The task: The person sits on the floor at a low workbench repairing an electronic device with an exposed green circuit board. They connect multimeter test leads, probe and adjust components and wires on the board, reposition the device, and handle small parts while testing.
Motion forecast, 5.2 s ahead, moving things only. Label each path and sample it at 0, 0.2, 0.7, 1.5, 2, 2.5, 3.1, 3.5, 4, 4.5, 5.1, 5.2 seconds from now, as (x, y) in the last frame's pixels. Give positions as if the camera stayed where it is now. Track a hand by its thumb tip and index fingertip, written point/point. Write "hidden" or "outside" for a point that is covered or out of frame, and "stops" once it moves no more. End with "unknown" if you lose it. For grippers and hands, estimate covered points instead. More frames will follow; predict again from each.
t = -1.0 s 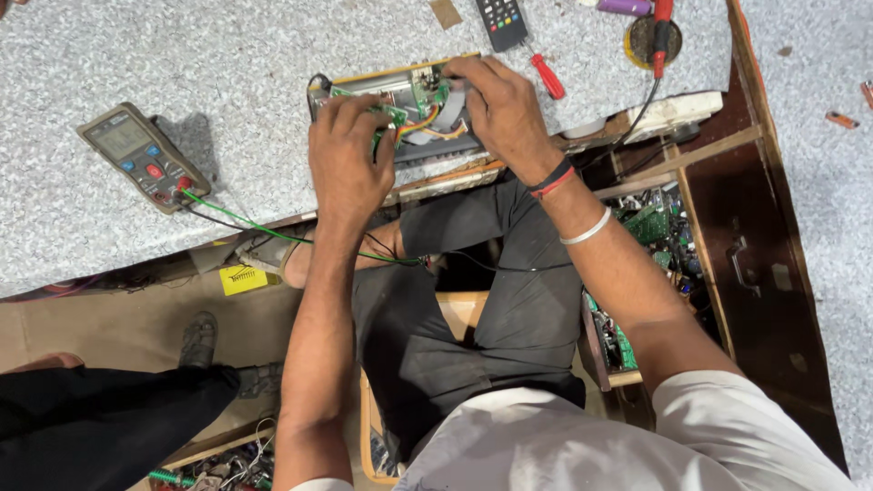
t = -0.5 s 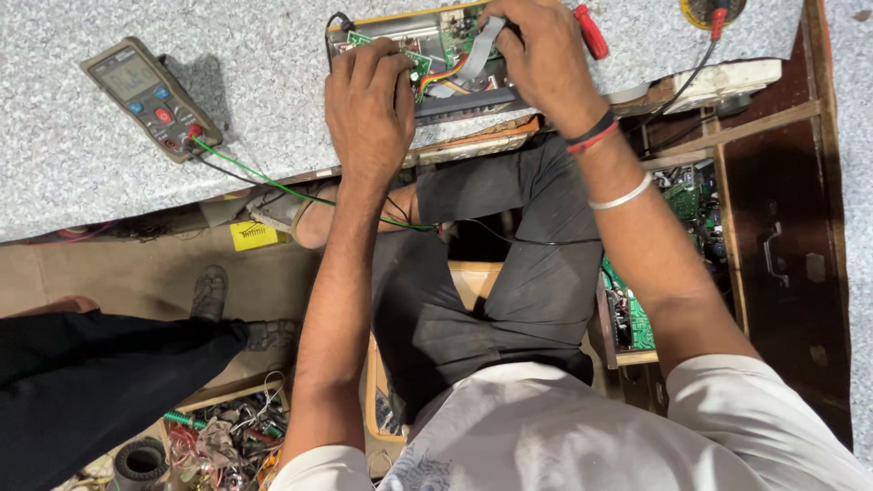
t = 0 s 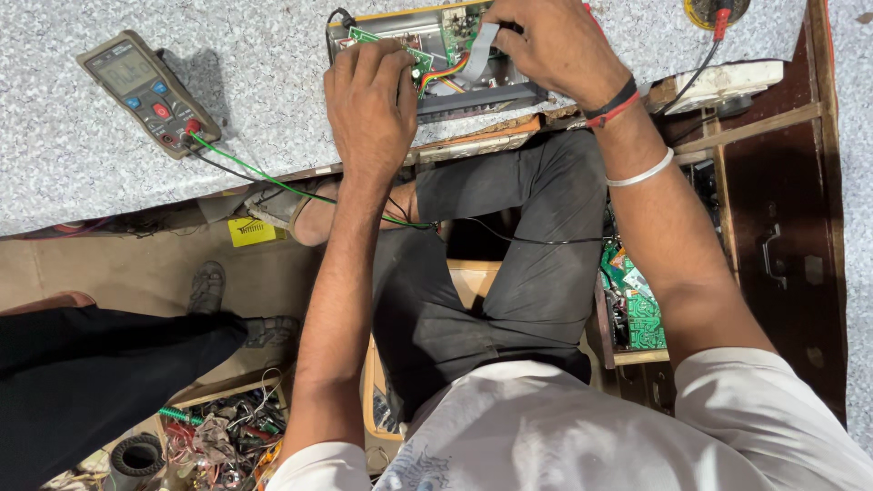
grey ribbon cable: (482, 50) (482, 53) (483, 54) (480, 61) (480, 62) (485, 69) (478, 56) stops
black power cord with plug: (494, 230) (494, 230) (494, 230) (494, 230) (494, 230) (494, 230) (494, 230) (494, 230) (556, 240) (548, 228) (528, 231) (529, 230)
left hand: (409, 73)/(407, 57) (407, 75)/(405, 54) (409, 74)/(394, 17) (409, 77)/(396, 19) (411, 78)/(399, 25) (417, 86)/(401, 32) (417, 93)/(408, 52) (535, 231)/(535, 203) (542, 247)/(532, 241) (531, 238)/(532, 222) (470, 169)/(458, 128) (474, 162)/(460, 120)
right hand: (505, 36)/(494, 21) (505, 38)/(494, 24) (505, 38)/(492, 24) (498, 41)/(487, 29) (491, 46)/(488, 35) (503, 56)/(490, 47) (492, 48)/(487, 31) (603, 120)/(608, 114) (632, 201)/(625, 200) (690, 144)/(677, 148) (683, 120)/(666, 129) (682, 119)/(670, 124)

